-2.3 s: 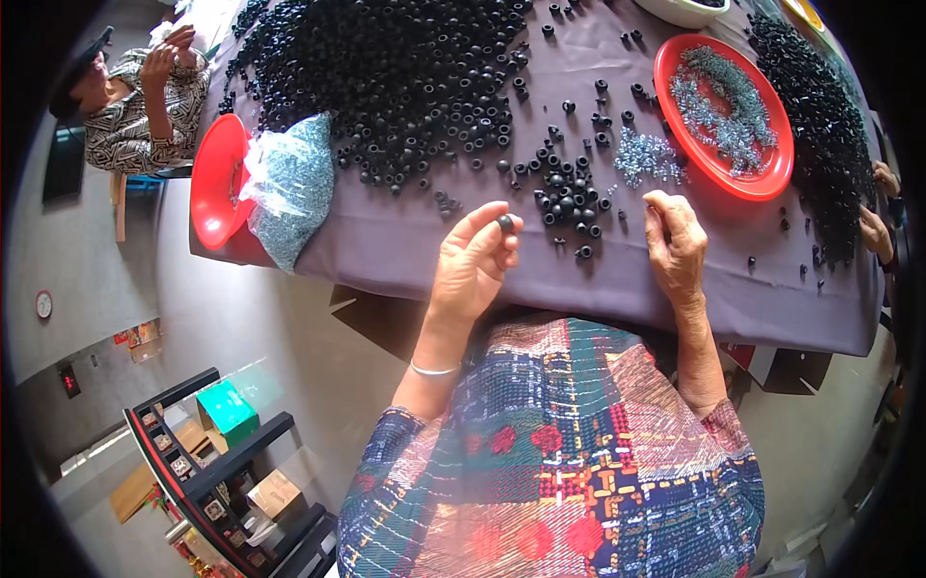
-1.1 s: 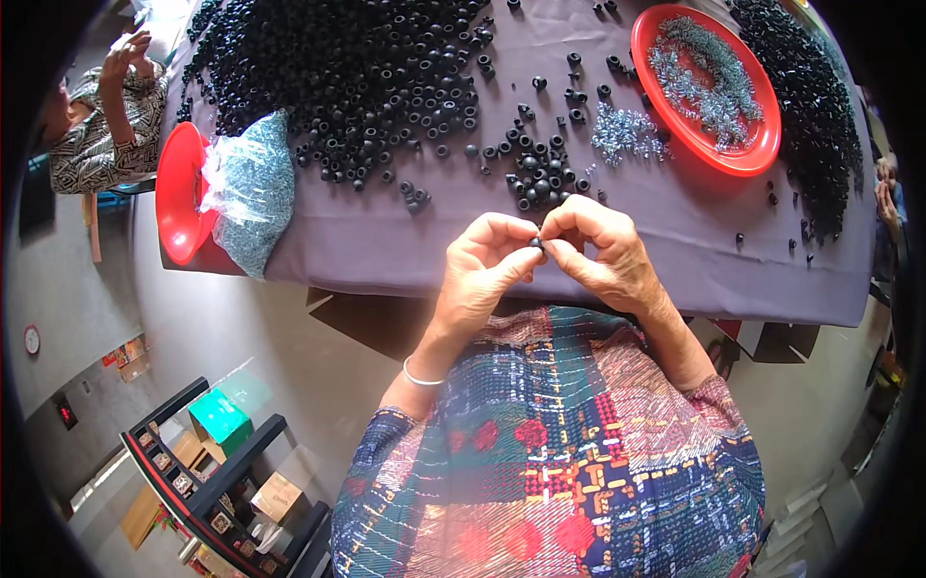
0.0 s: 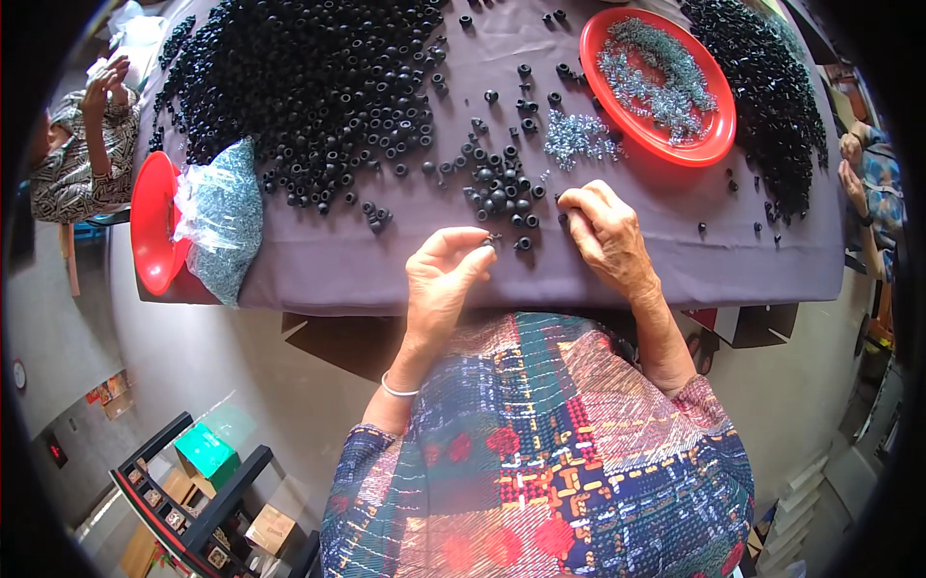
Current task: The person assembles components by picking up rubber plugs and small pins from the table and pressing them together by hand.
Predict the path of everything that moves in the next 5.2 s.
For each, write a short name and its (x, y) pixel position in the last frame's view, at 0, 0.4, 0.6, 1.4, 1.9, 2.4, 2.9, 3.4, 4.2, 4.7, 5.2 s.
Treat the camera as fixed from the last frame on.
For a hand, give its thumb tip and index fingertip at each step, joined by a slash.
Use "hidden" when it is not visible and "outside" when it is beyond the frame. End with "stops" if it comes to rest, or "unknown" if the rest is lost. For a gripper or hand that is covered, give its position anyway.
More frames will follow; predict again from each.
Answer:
black round rubber plug: (488, 243) (495, 246) (511, 250) (509, 251) (521, 255) (510, 243) (507, 243) (504, 243) (516, 258) (528, 286) (518, 276)
left hand: (488, 252)/(484, 234) (486, 254)/(487, 235) (501, 258)/(503, 237) (500, 259)/(503, 244) (513, 264)/(513, 248) (503, 252)/(503, 236) unknown
right hand: (572, 217)/(566, 203) (571, 225)/(569, 213) (559, 243)/(561, 226) (605, 216)/(607, 210) (573, 188)/(570, 174) (558, 183)/(554, 173) (554, 194)/(555, 180) (557, 179)/(560, 171) (533, 263)/(533, 252) (532, 296)/(541, 274) (594, 200)/(596, 196)

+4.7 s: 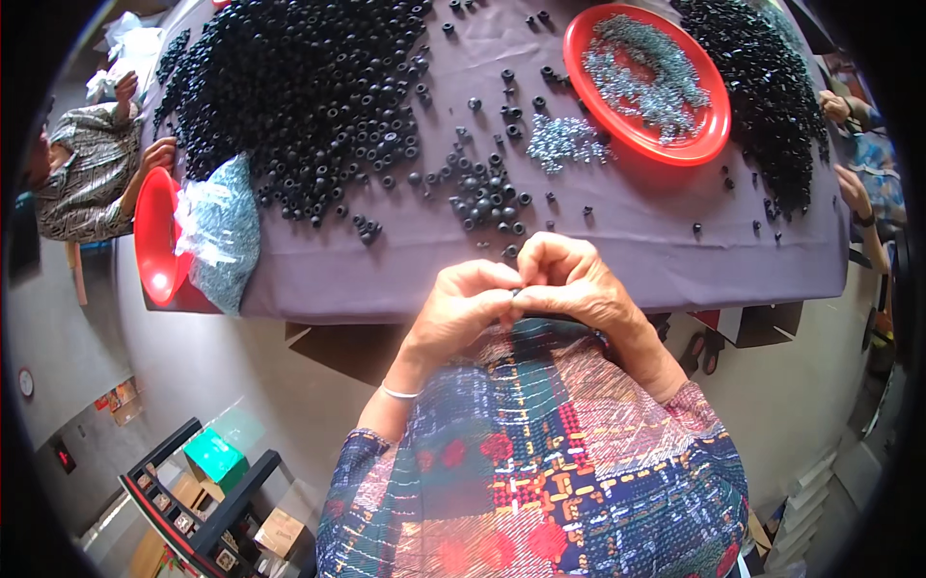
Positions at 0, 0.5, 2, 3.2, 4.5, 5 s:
black round rubber plug: (515, 293) (505, 283) (502, 284) (510, 320) hidden hidden
left hand: (507, 296)/(514, 283) (495, 284)/(498, 272) (492, 282)/(500, 263) (510, 317)/(515, 280) (448, 241)/(446, 223) (466, 230)/(462, 211)
right hand: (518, 304)/(527, 281) (584, 203)/(586, 199) (530, 278)/(528, 272) (522, 339)/(509, 306) (592, 213)/(592, 200) (554, 175)/(558, 164)

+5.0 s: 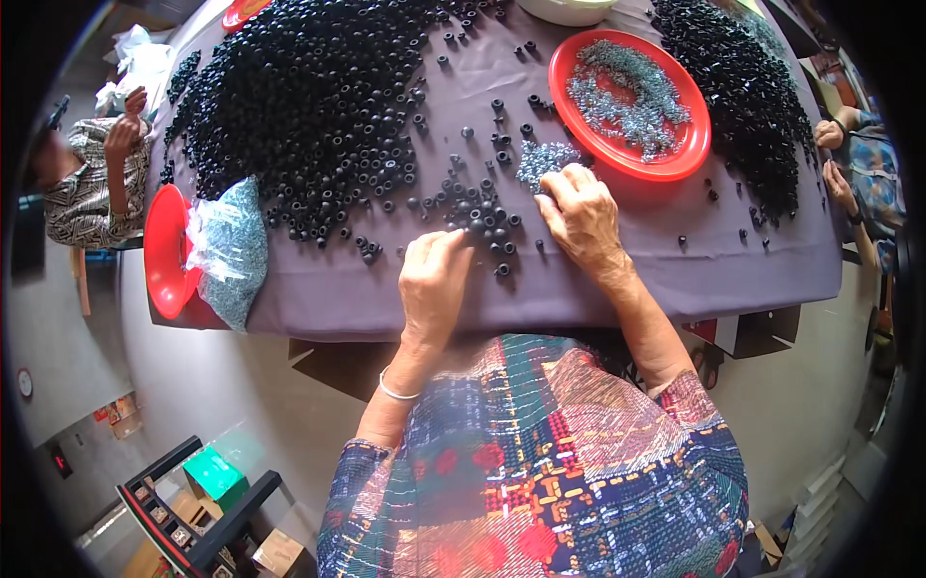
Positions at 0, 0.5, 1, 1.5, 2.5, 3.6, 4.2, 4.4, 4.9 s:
black round rubber plug: hidden (468, 248) (467, 259) (485, 263) (516, 328) (499, 291) stops
tiny metal spring: hidden (555, 201) (549, 211) (501, 264) hidden hidden hidden hidden hidden
left hand: (463, 251)/(459, 233) (458, 256)/(462, 237) (453, 265)/(457, 244) (468, 264)/(480, 249) (511, 327)/(516, 317) (488, 292)/(495, 278) (488, 293)/(495, 280) unknown
right hand: (544, 197)/(547, 186) (560, 206)/(566, 199) (553, 217)/(551, 209) (514, 267)/(507, 254) (540, 292)/(548, 284) (529, 300)/(526, 289) (518, 301)/(515, 291) stops

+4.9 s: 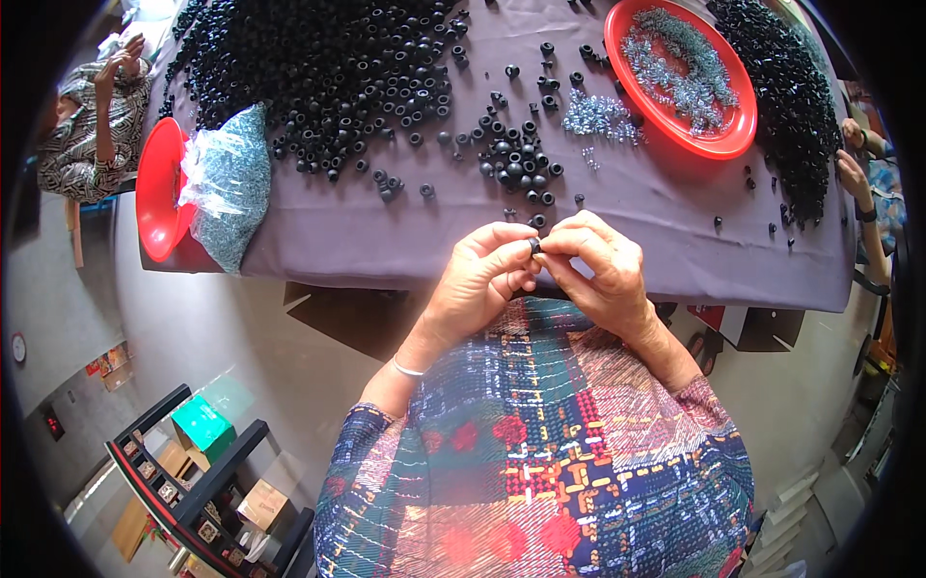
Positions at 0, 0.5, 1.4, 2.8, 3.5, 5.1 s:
black round rubber plug: (534, 246) (530, 248) (529, 278) (415, 190) stops
black round rubber plug: hidden hidden hidden hidden (527, 228) (498, 230)
left hand: (518, 246)/(529, 232) (516, 247)/(524, 231) (522, 277)/(524, 255) (527, 210)/(530, 194) (512, 226)/(519, 208) (480, 231)/(489, 216)
right hand: (548, 260)/(550, 246) (549, 256)/(547, 242) (531, 292)/(527, 272) (604, 183)/(611, 174) (576, 230)/(579, 221) (537, 218)/(537, 200)

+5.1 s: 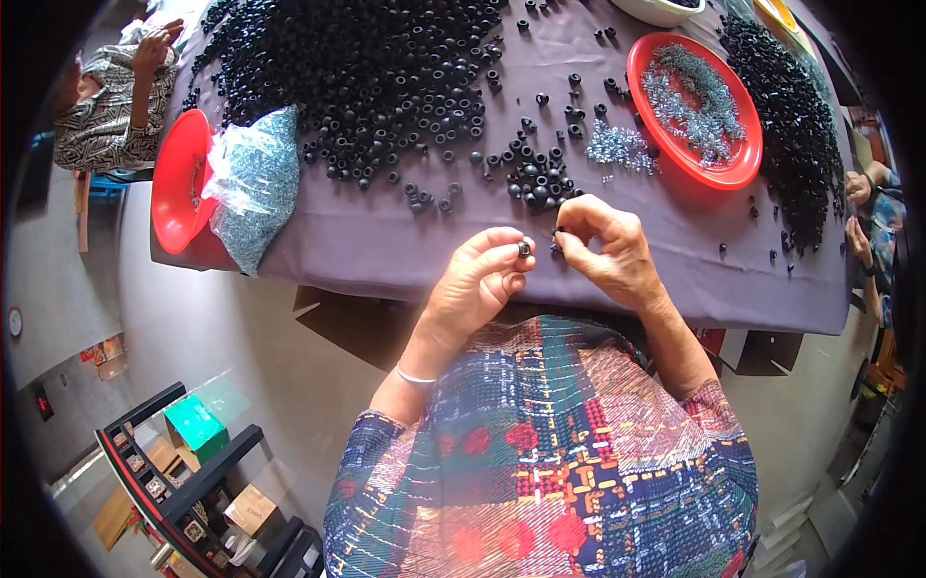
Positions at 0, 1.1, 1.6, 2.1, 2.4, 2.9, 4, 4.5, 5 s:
black round rubber plug: (522, 249) (550, 252) (547, 252) (546, 255) (546, 269) (556, 306) (530, 291) hidden hidden
small black pin: (558, 230) (562, 250) (557, 251) (554, 255) (553, 270) hidden hidden hidden hidden
left hand: (505, 249)/(514, 235) (533, 253)/(539, 236) (533, 256)/(539, 239) (531, 260)/(537, 241) (533, 263)/(537, 238) (546, 302)/(545, 283) (522, 283)/(531, 272) (478, 237)/(472, 220) (473, 195)/(468, 182)
right hand: (559, 240)/(560, 223) (566, 259)/(570, 247) (562, 257)/(566, 245) (561, 259)/(564, 250) (557, 281)/(540, 247) (561, 323)/(553, 296) (530, 299)/(536, 290) (519, 265)/(512, 240) (521, 268)/(517, 257)

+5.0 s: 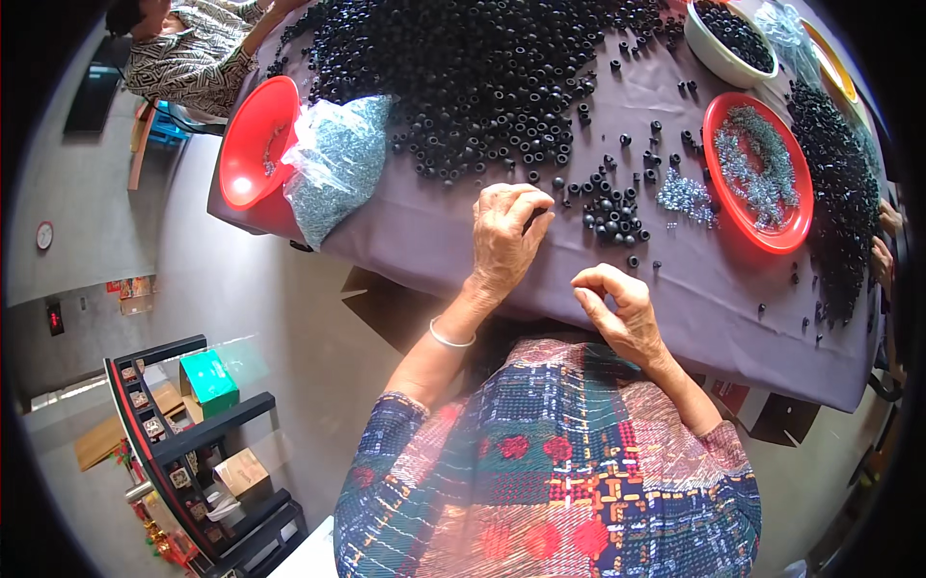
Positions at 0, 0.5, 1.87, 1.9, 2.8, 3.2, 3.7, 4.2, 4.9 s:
black round rubber plug: hidden hidden hidden hidden (587, 255) (599, 265) (605, 277) (597, 310) (566, 272)
small black pin: hidden hidden hidden hidden (566, 205) (566, 205) (566, 205) (566, 205) (584, 220)
left hand: (544, 218)/(543, 205) (512, 242)/(516, 221) (548, 199)/(553, 178) (551, 194)/(557, 170) (580, 258)/(587, 238) (585, 263)/(596, 251) (592, 272)/(599, 263) (588, 307)/(595, 296) (551, 274)/(562, 257)
right hand: (579, 295)/(577, 284) (587, 299)/(586, 291) (683, 272)/(685, 265) (685, 273)/(687, 266) (675, 229)/(679, 225) (628, 280)/(631, 269) (618, 286)/(620, 276) (603, 317)/(613, 306) (588, 230)/(588, 216)

